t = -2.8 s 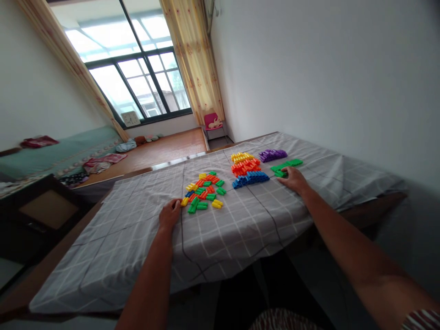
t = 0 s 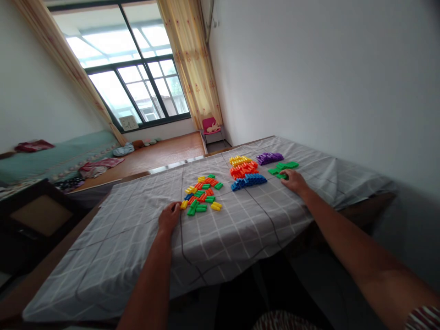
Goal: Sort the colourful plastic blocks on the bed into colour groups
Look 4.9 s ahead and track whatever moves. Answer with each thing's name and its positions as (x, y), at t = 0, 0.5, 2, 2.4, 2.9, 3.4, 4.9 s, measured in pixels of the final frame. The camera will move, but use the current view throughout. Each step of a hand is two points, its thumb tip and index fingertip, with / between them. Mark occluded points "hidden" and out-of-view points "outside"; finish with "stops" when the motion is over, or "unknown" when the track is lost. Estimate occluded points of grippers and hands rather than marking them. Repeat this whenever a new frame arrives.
green plastic block: (210, 200) (210, 200) (280, 165) (287, 170) hidden hidden hidden
green plastic block: (192, 211) (192, 211) (192, 211) (192, 211) (192, 211) (192, 211) (199, 199)
left hand: (179, 204)/(182, 204) (179, 205)/(182, 204) (179, 205)/(182, 204) (179, 206)/(182, 205) (180, 206)/(183, 204) (180, 206)/(184, 205) (192, 204)/(193, 198)
right hand: (282, 179)/(280, 176) (280, 174)/(281, 173) (280, 165)/(283, 164) (286, 173)/(289, 174) (273, 171)/(270, 168) (198, 208)/(190, 207) (199, 199)/(197, 197)

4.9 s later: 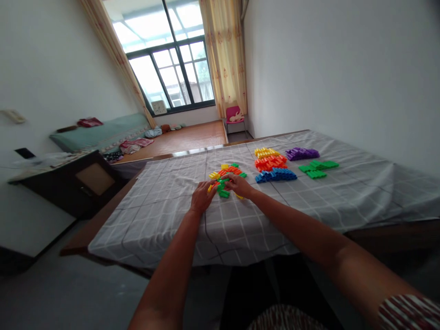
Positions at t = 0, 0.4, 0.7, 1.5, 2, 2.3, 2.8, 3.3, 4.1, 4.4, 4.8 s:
green plastic block: (223, 183) (252, 166) (319, 162) (317, 165) hidden hidden hidden hidden hidden hidden hidden
green plastic block: (217, 186) (217, 186) (217, 186) (217, 186) (217, 186) (215, 182) (326, 159) (329, 163) hidden hidden hidden
green plastic block: (243, 175) (243, 175) (243, 175) (243, 175) (243, 175) (243, 175) (243, 175) (243, 175) (243, 175) (241, 176) (291, 157)
left hand: (215, 188)/(217, 182) (213, 187)/(214, 184) (212, 186)/(213, 183) (213, 187)/(212, 183) (212, 186)/(210, 184) (214, 186)/(214, 185) (205, 182)/(206, 181) (204, 182)/(204, 180) (196, 184)/(198, 183) stops
right hand: (223, 184)/(221, 181) (253, 166)/(253, 162) (323, 161)/(318, 155) (319, 158)/(323, 151) (221, 189)/(218, 182) (221, 187)/(219, 182) (325, 164)/(331, 159) (335, 172)/(337, 171) (244, 179)/(241, 175) (240, 179)/(239, 174) (291, 162)/(290, 153)

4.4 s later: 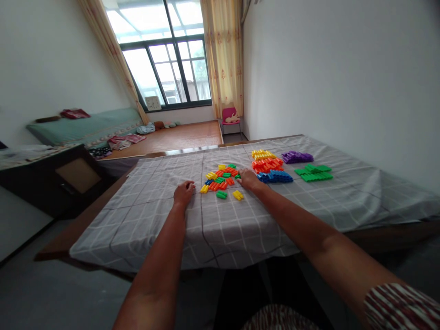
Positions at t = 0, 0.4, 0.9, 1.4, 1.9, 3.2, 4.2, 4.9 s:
green plastic block: (239, 177) (288, 160) (330, 172) hidden hidden hidden hidden hidden
green plastic block: (220, 181) (220, 181) (220, 181) (220, 181) (219, 181) (311, 172) hidden hidden
green plastic block: (221, 194) (221, 194) (221, 194) (221, 194) (221, 194) (221, 194) (219, 191) (322, 171)
right hand: (238, 180)/(236, 176) (288, 165)/(287, 156) (339, 176)/(330, 168) (315, 157)/(309, 152) (220, 184)/(221, 179) (313, 172)/(312, 172) (218, 196)/(218, 192) (318, 170)/(326, 171)

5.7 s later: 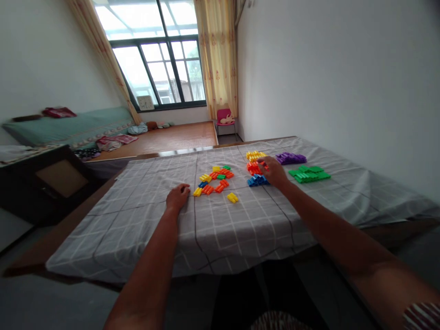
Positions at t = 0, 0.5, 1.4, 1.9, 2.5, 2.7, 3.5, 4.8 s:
green plastic block: (221, 177) (221, 175) (318, 172) (314, 173) hidden hidden hidden hidden
green plastic block: (226, 168) (226, 168) (226, 168) (226, 168) (226, 168) (226, 168) (228, 169) (292, 152)
right hand: (257, 166)/(256, 163) (216, 177)/(218, 175) (325, 170)/(326, 172) (326, 170)/(326, 171) (233, 166)/(231, 165) (229, 168)/(230, 169) (226, 170)/(224, 169) (296, 155)/(296, 152)

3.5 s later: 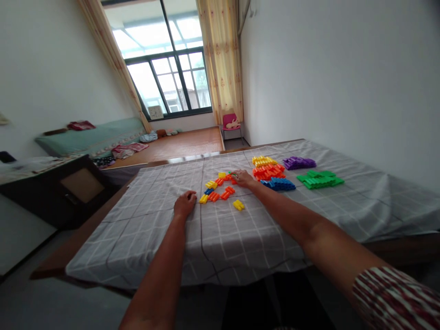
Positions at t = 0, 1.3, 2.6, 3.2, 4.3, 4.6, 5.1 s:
green plastic block: (234, 175) (299, 157) (310, 165) (316, 172) hidden hidden hidden
orange plastic block: (225, 195) (225, 195) (225, 195) (225, 195) (256, 173) hidden hidden
left hand: (194, 196)/(195, 194) (193, 195)/(194, 194) (203, 188)/(205, 186) (224, 197)/(227, 194) (255, 175)/(254, 173) (236, 177)/(236, 176) (226, 193)/(231, 187)
right hand: (232, 176)/(230, 175) (303, 160)/(304, 157) (312, 165)/(306, 159) (313, 171)/(306, 168) (292, 186)/(284, 174) (291, 188)/(283, 178) (296, 186)/(285, 176)

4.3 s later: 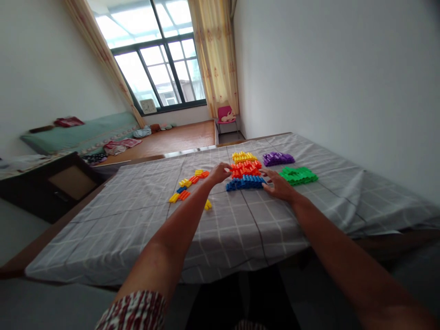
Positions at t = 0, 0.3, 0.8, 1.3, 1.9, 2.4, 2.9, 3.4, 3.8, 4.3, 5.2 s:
green plastic block: hidden hidden hidden hidden hidden hidden hidden (293, 157) (305, 171) hidden hidden
orange plastic block: (203, 189) (203, 189) (204, 190) (216, 172) (234, 164) hidden hidden hidden hidden hidden hidden
orange plastic block: (193, 181) (193, 181) (193, 181) (193, 181) (193, 181) (193, 181) (193, 181) (193, 181) (193, 181) (194, 182) (230, 162)
left hand: (230, 174)/(231, 171) (208, 176)/(209, 174) (198, 192)/(204, 186) (216, 178)/(218, 170) (235, 168)/(233, 161) (229, 168)/(224, 164) (201, 179)/(202, 177) (187, 185)/(190, 182) (185, 188)/(187, 185) (187, 184)/(192, 181) (229, 167)/(230, 160)
right hand: (264, 185)/(257, 172) (264, 186)/(257, 176) (269, 184)/(259, 174) (269, 183)/(259, 173) (269, 184)/(258, 179) (271, 184)/(259, 178) (289, 165)/(284, 160) (291, 161)/(299, 159) (296, 167)/(304, 163) (256, 172)/(252, 164) (268, 168)/(261, 161)

